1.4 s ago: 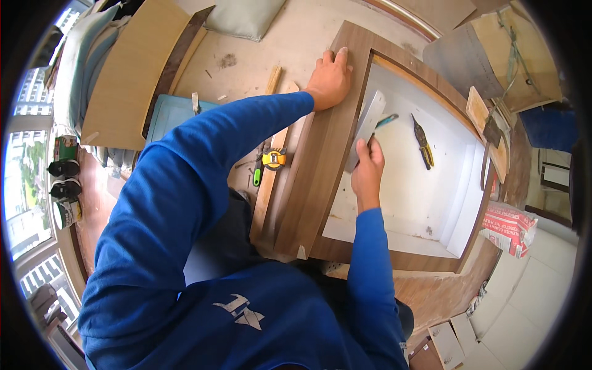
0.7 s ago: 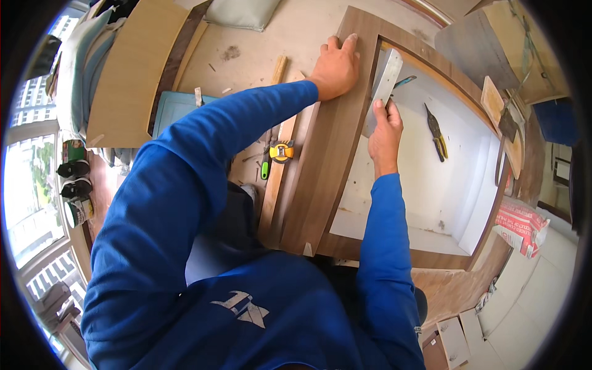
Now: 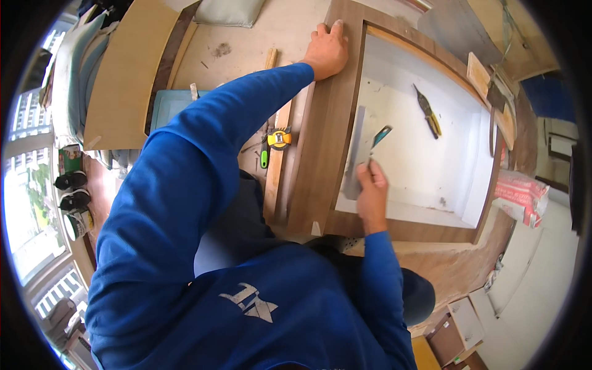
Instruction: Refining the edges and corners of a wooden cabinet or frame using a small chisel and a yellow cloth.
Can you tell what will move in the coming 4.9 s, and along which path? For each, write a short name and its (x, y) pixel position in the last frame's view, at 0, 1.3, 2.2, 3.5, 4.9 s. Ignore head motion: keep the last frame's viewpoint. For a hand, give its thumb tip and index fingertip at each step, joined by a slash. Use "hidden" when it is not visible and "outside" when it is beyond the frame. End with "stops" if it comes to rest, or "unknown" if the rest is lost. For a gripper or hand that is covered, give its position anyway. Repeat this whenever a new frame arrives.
metal hand plane: (357, 153) (477, 223) (474, 216) (466, 222) (370, 108)
left hand: (346, 41)/(341, 22) (350, 85)/(356, 55) (346, 36)/(347, 37) (352, 62)/(337, 50) (365, 69)/(330, 70)
right hand: (365, 164)/(365, 154) (475, 240)/(453, 221) (470, 236)/(451, 218) (470, 234)/(445, 215) (379, 117)/(371, 107)

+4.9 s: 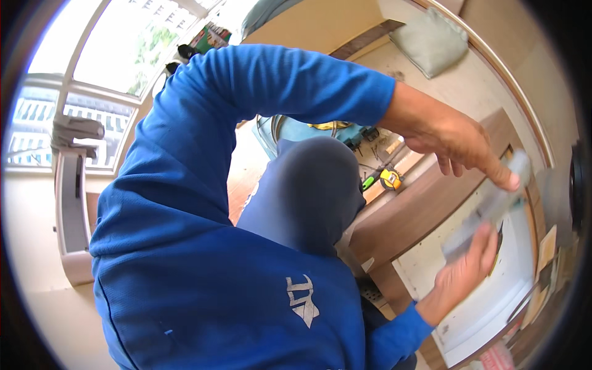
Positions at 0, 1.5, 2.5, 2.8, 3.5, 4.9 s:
metal hand plane: (487, 208) (336, 74) stops
yellow cloth: (330, 125) (330, 125) (480, 247) (474, 225) (465, 193) (495, 161)
small chisel: hidden (359, 95) (371, 96) (377, 96) (377, 96) hidden
left hand: (509, 182)/(480, 164) (319, 155)/(309, 148) (448, 147)/(452, 137) (479, 211)/(477, 210) (484, 157)/(496, 145) (481, 154)/(494, 146)
right hand: (484, 219)/(480, 210) (342, 119)/(346, 115) (487, 256)/(491, 237) (482, 227)/(484, 222) (469, 197)/(473, 195) (495, 167)/(498, 157)

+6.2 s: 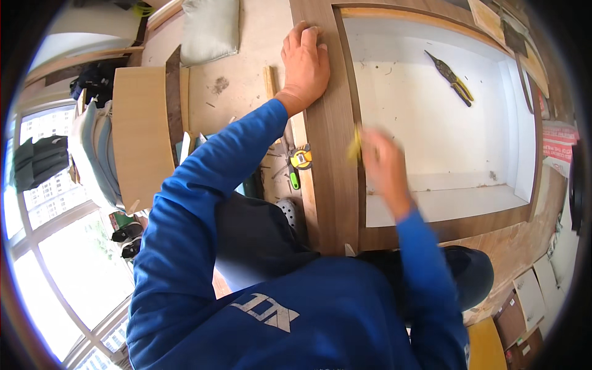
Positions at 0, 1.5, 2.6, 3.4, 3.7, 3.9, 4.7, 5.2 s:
yellow cloth: (355, 146) (355, 217) (357, 231) (357, 197) (357, 184) (356, 178) (354, 210) (366, 200)
left hand: (322, 47)/(320, 30) (372, 69)/(366, 64) (374, 73)/(356, 67) (375, 76)/(356, 72) (377, 74)/(356, 71) (372, 75)/(362, 69) (352, 55)/(350, 36) (351, 54)/(349, 36)
right hand: (368, 141)/(360, 125) (372, 215)/(367, 205) (371, 223)/(367, 212) (371, 197)/(366, 186) (370, 183)/(365, 171) (370, 178)/(363, 168) (366, 196)/(360, 184) (376, 189)/(379, 194)

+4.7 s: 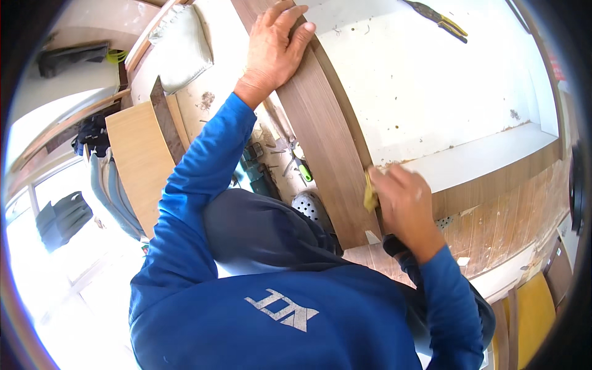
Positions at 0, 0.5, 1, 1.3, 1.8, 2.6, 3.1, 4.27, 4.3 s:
yellow cloth: (370, 191) (382, 177) (353, 68) (387, 203) (373, 133) (381, 179) (373, 161) (327, 58) (318, 42)
left hand: (315, 22)/(306, 4) (315, 22)/(307, 5) (327, 22)/(319, 3) (309, 18)/(303, 3) (309, 14)/(306, 3) (312, 16)/(308, 6) (298, 15)/(296, 3) (278, 22)/(277, 2) (283, 22)/(282, 1)
right hand: (380, 173)/(371, 161) (391, 162)/(396, 167) (349, 60)/(363, 63) (389, 185)/(395, 182) (371, 124)/(384, 122) (381, 169)/(390, 166) (369, 145)/(380, 141) (320, 37)/(329, 39) (318, 27)/(327, 29)

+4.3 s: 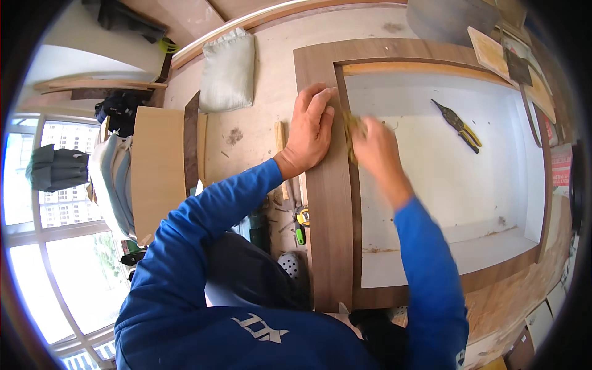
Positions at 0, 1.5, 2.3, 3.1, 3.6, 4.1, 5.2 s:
yellow cloth: (352, 132) (345, 164) (347, 82) (352, 205) (355, 256) stops
left hand: (332, 110)/(339, 91) (324, 108)/(332, 93) (334, 112)/(342, 97) (325, 110)/(334, 95) (334, 110)/(343, 96) (340, 110)/(349, 97) (344, 114)/(348, 104)
right hand: (357, 120)/(363, 123) (358, 154)/(349, 143) (357, 86)/(350, 78) (361, 191)/(354, 181) (368, 251)/(357, 242) (367, 250)/(363, 247) (365, 247)/(362, 247)

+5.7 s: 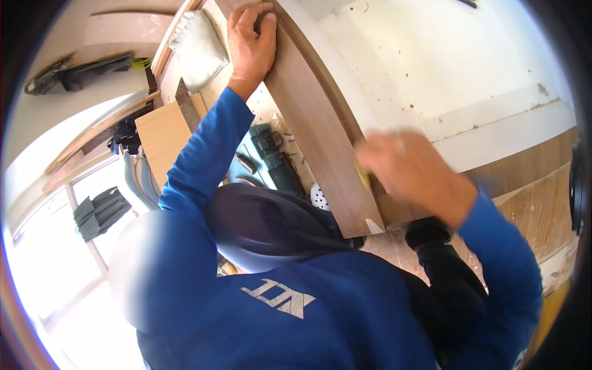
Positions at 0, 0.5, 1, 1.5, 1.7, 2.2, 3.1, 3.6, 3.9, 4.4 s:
yellow cloth: (363, 169) (346, 127) (341, 119) (380, 156) (378, 158) (373, 157) (377, 175) (376, 176) (356, 78) (507, 168)
left hand: (273, 14)/(273, 5) (275, 17)/(275, 9) (276, 18)/(275, 9) (277, 14)/(274, 5) (276, 13)/(273, 4) (275, 13)/(271, 3) (276, 14)/(272, 5) (273, 13)/(271, 4) (289, 20)/(286, 5) (382, 190)/(384, 184)
right hand: (375, 162)/(372, 162) (362, 122)/(356, 126) (363, 118)/(354, 122) (379, 152)/(391, 152) (372, 150)/(386, 151) (375, 158)/(385, 161) (383, 177)/(391, 180) (379, 177)/(390, 179) (372, 67)/(373, 72) (518, 163)/(503, 158)

